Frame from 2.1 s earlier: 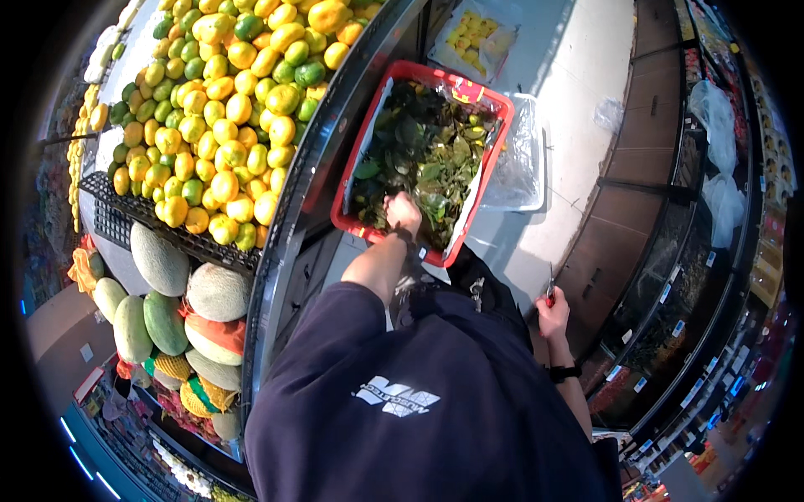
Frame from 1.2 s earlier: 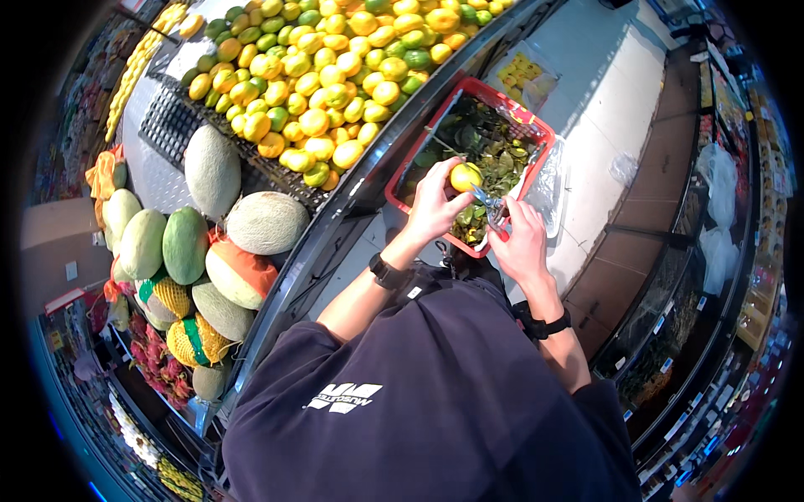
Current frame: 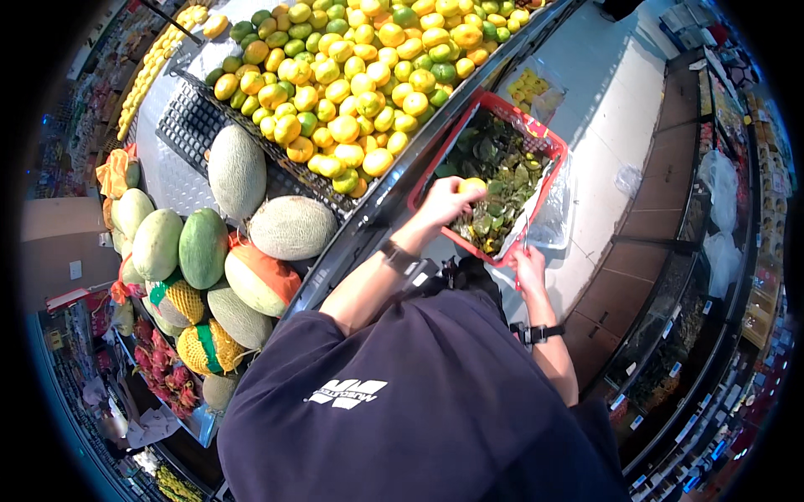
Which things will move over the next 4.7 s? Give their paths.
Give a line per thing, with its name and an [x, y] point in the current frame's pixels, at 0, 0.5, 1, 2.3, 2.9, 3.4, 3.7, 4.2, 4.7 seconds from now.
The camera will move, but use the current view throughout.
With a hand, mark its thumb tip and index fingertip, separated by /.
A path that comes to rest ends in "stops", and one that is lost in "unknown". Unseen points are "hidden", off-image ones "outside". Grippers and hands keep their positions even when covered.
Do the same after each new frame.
red-handled clippers: [523, 248] [535, 258] [576, 297] [573, 306] [581, 318] [580, 312] [573, 285] [543, 236] [544, 239]
yellow and green tangerine pair: hidden hidden hidden [489, 182] [507, 170] [502, 174] [491, 176] [519, 183] [533, 198]
left hand: [481, 190]/[476, 194] [419, 98]/[430, 98] [496, 188]/[494, 180] [481, 200]/[476, 172] [509, 180]/[512, 158] [501, 182]/[501, 171] [489, 178]/[489, 171] [529, 201]/[523, 157] [540, 226]/[537, 168]
right hand: [513, 250]/[512, 250] [523, 258]/[527, 263] [566, 301]/[568, 303] [565, 311]/[569, 306] [571, 320]/[577, 316] [571, 316]/[578, 310] [562, 290]/[570, 283] [537, 249]/[537, 228] [531, 249]/[529, 240]

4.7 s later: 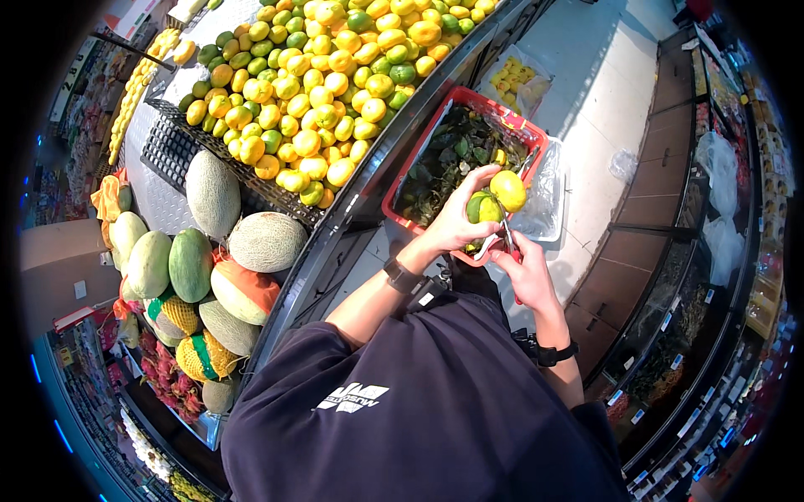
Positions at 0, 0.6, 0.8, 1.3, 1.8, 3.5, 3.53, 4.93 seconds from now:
red-handled clippers: [510, 241] [501, 232] [499, 228] [497, 231] [499, 230] [513, 241] [514, 241] [581, 273]
yellow and green tangerine pair: [496, 198] [490, 194] [487, 191] [484, 196] [482, 193] [278, 77] [279, 73] hidden
left hand: [500, 230]/[497, 168] [489, 226]/[488, 163] [486, 222]/[485, 159] [488, 227]/[491, 165] [481, 220]/[487, 164] [254, 73]/[269, 66] [247, 75]/[259, 70] [501, 173]/[502, 169]
right hand: [496, 252]/[494, 242] [495, 244]/[487, 250] [492, 238]/[487, 249] [490, 239]/[492, 255] [490, 242]/[493, 240] [505, 248]/[510, 238] [505, 249]/[510, 238] [574, 278]/[580, 271]

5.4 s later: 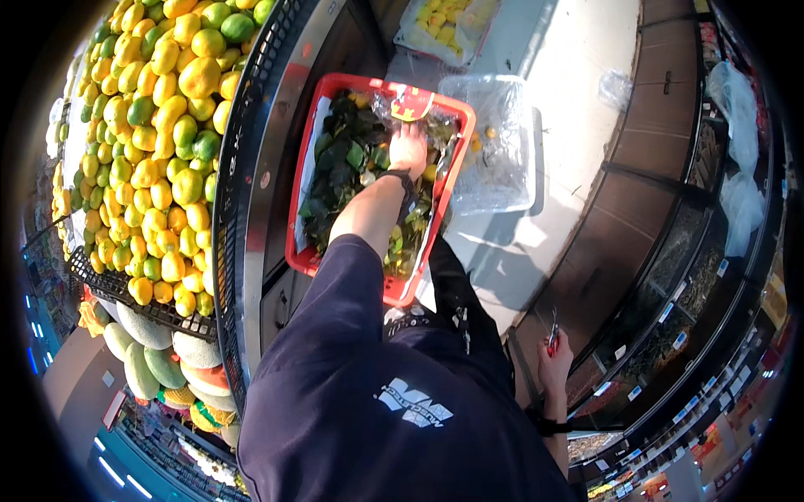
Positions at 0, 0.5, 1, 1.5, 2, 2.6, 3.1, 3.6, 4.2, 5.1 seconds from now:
red-handled clippers: [553, 338] [524, 301] [391, 304] [469, 306] [522, 335] [507, 321] [436, 309] [431, 318] [494, 355] [520, 344]
yellow tangerine: hidden [375, 186] [347, 235] [404, 189] [399, 192] [391, 197] [272, 391] [290, 389] [476, 182] [476, 182]
yellow-green tangerine: hidden [391, 175] [359, 209] [368, 172] stops
left hand: [420, 141]/[418, 133] [380, 188]/[366, 175] [326, 249]/[333, 238] [380, 196]/[370, 184] [415, 160]/[412, 147] [400, 214]/[385, 181] [301, 392]/[261, 385] [310, 397]/[279, 388] [453, 234]/[459, 233] [373, 176]/[354, 165]
right hand: [542, 340]/[552, 329] [509, 313]/[525, 293] [378, 316]/[376, 301] [453, 311]/[458, 298] [508, 339]/[516, 330] [494, 327]/[501, 322] [421, 321]/[432, 303] [418, 326]/[427, 313] [483, 352]/[488, 352] [505, 349]/[519, 336]

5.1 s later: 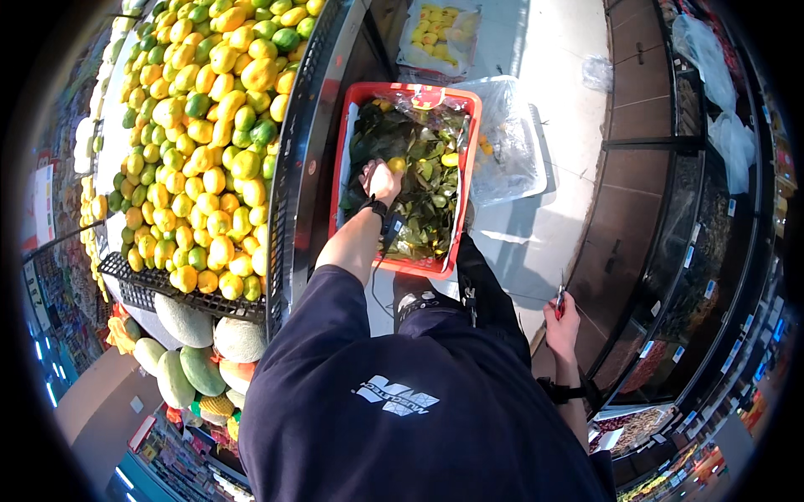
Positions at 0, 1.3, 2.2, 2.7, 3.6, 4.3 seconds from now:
red-handled clippers: [560, 300] [399, 257] [463, 253] [551, 295] [566, 300] [390, 272]
yellow-green tangerine: [396, 166] [363, 256] hidden hidden hidden hidden
yellow-green tangerine: [450, 159] [450, 159] [450, 159] [450, 159] [430, 154] [343, 264]
left hand: [401, 174]/[383, 167] [352, 230]/[369, 241] [209, 238]/[237, 226] [436, 169]/[440, 177] [435, 170]/[425, 145] [357, 283]/[332, 238]
right hand: [547, 306]/[558, 293] [396, 267]/[402, 263] [452, 260]/[456, 261] [536, 299]/[537, 300] [553, 308]/[558, 306] [383, 288]/[390, 255]

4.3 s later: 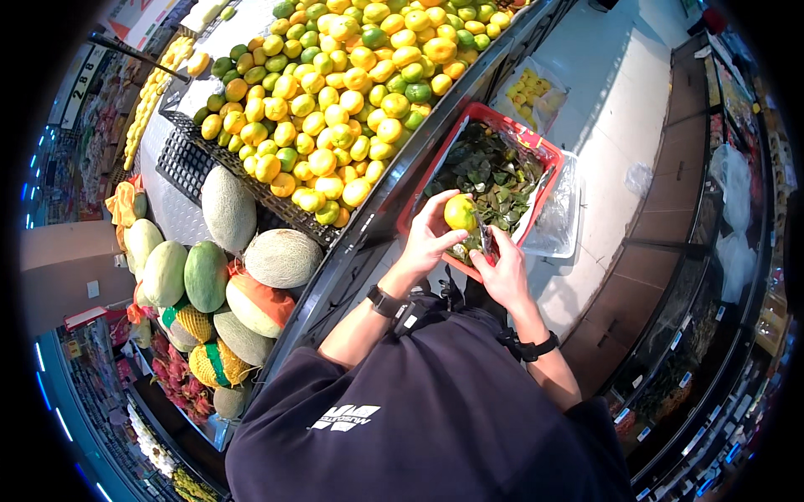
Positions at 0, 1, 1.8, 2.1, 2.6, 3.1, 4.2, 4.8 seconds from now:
red-handled clippers: [486, 241] [518, 268] [564, 312] [569, 314] [568, 315] [549, 269] [502, 242] [508, 255]
yellow-green tangerine: [461, 213] [279, 111] hidden hidden hidden hidden hidden hidden
yellow tangerine: hidden hidden hidden [471, 217] [469, 211] [476, 213] [471, 214] [407, 149]
left hand: [468, 233]/[460, 190] [277, 133]/[300, 116] [480, 214]/[477, 199] [475, 244]/[470, 238] [470, 220]/[466, 208] [481, 221]/[479, 206] [476, 218]/[478, 212] [419, 151]/[395, 138]
right hand: [476, 251]/[490, 227] [506, 275]/[509, 272] [558, 313]/[555, 313] [563, 314]/[561, 317] [560, 316]/[564, 317] [540, 274]/[547, 264] [497, 249]/[503, 250] [496, 257]/[497, 260]

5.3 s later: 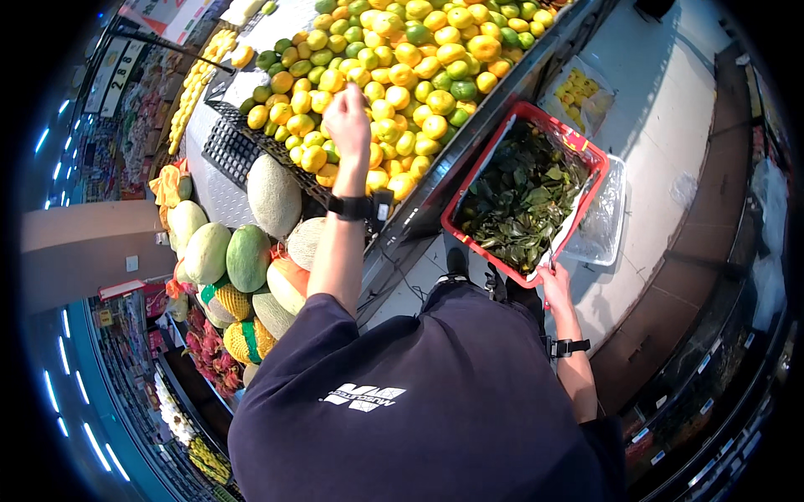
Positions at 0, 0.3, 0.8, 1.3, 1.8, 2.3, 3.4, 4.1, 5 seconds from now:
red-handled clippers: [551, 262] [560, 277] [589, 303] [609, 332] [602, 356] [607, 323] [530, 232] [534, 247] [565, 276]
green and yellow tangerines: hidden hidden hidden hidden hidden [535, 177] [511, 218] [510, 220] hidden
left hand: [355, 90]/[364, 103] [519, 206]/[511, 204] [560, 196]/[545, 192] [533, 148]/[526, 136] [524, 136]/[510, 125] [542, 178]/[530, 171] [503, 197]/[521, 198] [504, 203]/[511, 205] [348, 111]/[361, 100]
right hand: [539, 267]/[543, 271] [549, 279]/[555, 285] [578, 303]/[582, 308] [601, 331]/[603, 336] [595, 355]/[597, 357] [599, 323]/[602, 328] [526, 245]/[538, 230] [525, 251]/[534, 251] [551, 277]/[557, 278]

